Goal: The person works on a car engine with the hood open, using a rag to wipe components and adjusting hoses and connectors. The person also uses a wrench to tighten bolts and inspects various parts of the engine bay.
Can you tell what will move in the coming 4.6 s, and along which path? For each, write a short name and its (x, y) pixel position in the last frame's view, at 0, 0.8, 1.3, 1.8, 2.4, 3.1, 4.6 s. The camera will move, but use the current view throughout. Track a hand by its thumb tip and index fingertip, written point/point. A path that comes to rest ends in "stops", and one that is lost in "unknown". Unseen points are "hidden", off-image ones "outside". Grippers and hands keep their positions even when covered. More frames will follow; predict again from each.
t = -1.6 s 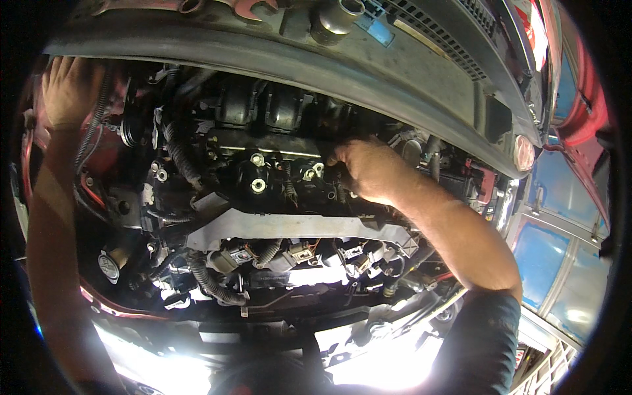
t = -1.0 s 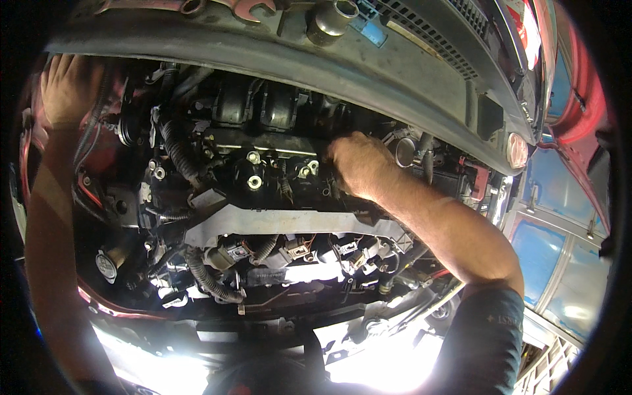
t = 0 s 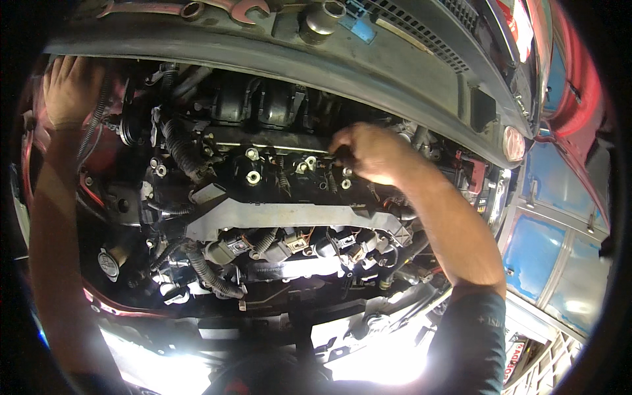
small gray wiring connector: hidden hidden hidden (367, 172) (372, 167) (370, 175) (364, 160)
left hand: (91, 63)/(84, 50) (91, 63)/(83, 51) (93, 65)/(85, 52) (82, 73)/(73, 61) (82, 71)/(72, 58) (83, 69)/(74, 56) (90, 64)/(80, 53)
right hand: (346, 161)/(336, 150) (339, 166)/(331, 163) (364, 171)/(354, 160) (379, 179)/(369, 157) (378, 172)/(373, 157) (378, 179)/(377, 167) (370, 179)/(358, 164)

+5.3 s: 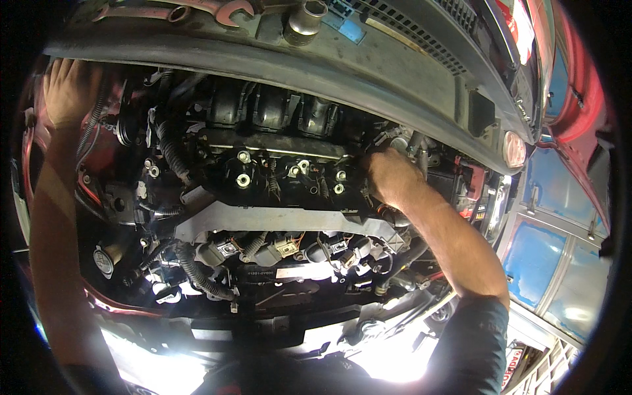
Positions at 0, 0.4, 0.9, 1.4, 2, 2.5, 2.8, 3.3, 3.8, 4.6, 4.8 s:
left hand: (91, 64)/(82, 52) (92, 62)/(83, 52) (91, 62)/(82, 53) (90, 63)/(81, 53) (94, 62)/(85, 53) (99, 61)/(92, 39) (100, 62)/(91, 47) (102, 62)/(92, 47) (102, 60)/(92, 47) (102, 58)/(95, 40) (101, 57)/(97, 39)
right hand: (376, 180)/(371, 175) (375, 180)/(367, 174) (375, 185)/(362, 174) (373, 178)/(363, 169) (365, 172)/(350, 157) (228, 164)/(229, 151) (228, 162)/(227, 155) (233, 156)/(230, 150) (235, 155)/(231, 152) (231, 152)/(231, 145) (231, 152)/(231, 143)

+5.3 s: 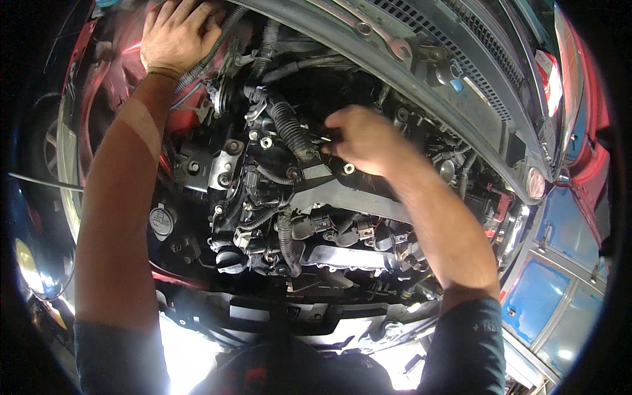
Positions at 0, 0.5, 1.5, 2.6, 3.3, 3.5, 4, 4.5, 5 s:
left hand: (206, 20)/(204, 1) (202, 24)/(200, 3) (183, 24)/(172, 9) (283, 149)/(267, 128) (293, 139)/(273, 122) (284, 87)/(270, 82) (229, 101)/(245, 91) (140, 237)/(135, 211) (147, 229)/(142, 218)
right hand: (338, 149)/(336, 131) (285, 328)/(277, 321) (219, 341)/(214, 334) (232, 346)/(223, 339) (230, 345)/(221, 338) (232, 341)/(227, 334) (240, 342)/(236, 336) (243, 342)/(240, 335) (278, 316)/(270, 306)

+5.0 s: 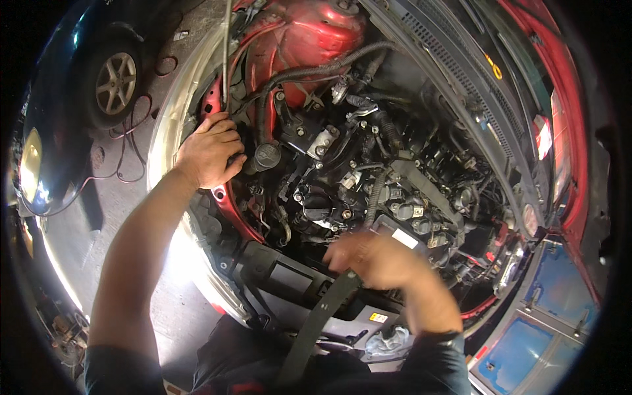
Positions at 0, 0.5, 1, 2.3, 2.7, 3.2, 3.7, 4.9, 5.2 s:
right hand: (348, 259)/(341, 251) (366, 101)/(375, 107) (377, 92)/(378, 100) (382, 85)/(380, 98) (386, 84)/(382, 98) (382, 86)/(377, 102) (372, 95)/(379, 103) (368, 80)/(379, 86) (361, 73)/(364, 79)

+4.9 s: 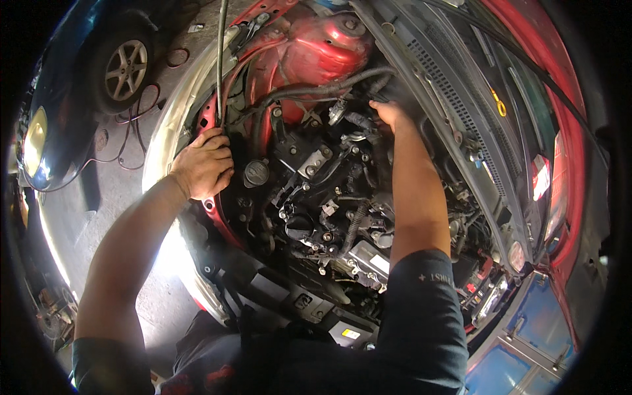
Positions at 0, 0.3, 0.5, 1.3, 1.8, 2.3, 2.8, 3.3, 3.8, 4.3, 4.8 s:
left hand: (230, 175)/(228, 167) (230, 178)/(227, 170) (230, 178)/(228, 169) (228, 179)/(227, 170) (230, 180)/(228, 170) (231, 179)/(228, 170) (231, 178)/(228, 170) (233, 171)/(229, 164) (229, 160)/(226, 155) (208, 213)/(190, 187) (212, 243)/(200, 215)
right hand: (370, 100)/(381, 106) (365, 91)/(368, 97) (372, 96)/(376, 98) (369, 100)/(378, 102) (372, 102)/(375, 105) (367, 97)/(369, 98) (372, 102)/(373, 104) (369, 294)/(371, 289) (370, 328)/(381, 335) (384, 341)/(387, 353) (381, 339)/(382, 353)

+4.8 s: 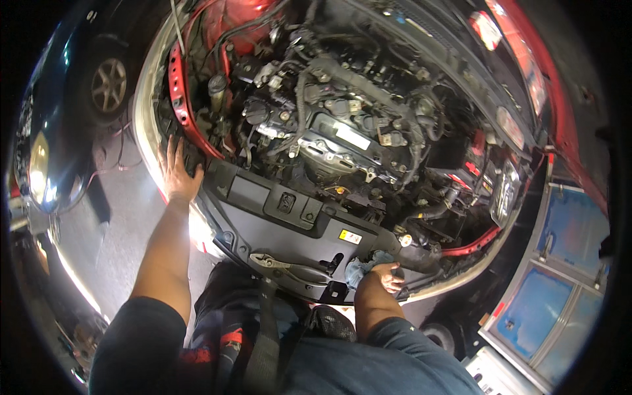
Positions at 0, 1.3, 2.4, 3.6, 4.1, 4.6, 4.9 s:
blue rag: (365, 270) (361, 251) (317, 99) (335, 113) (311, 149) (309, 151) (275, 108)
left hand: (194, 166)/(180, 137) (200, 167)/(187, 140) (199, 168)/(195, 152) (197, 166)/(193, 151) (196, 165)/(193, 151) (200, 167)/(196, 154) (201, 167)/(197, 154)
right hand: (398, 262)/(405, 280) (392, 243)/(403, 241) (319, 89)/(328, 82) (329, 121)/(337, 108) (309, 140)/(319, 121) (316, 128)/(320, 115) (277, 130)/(277, 108)

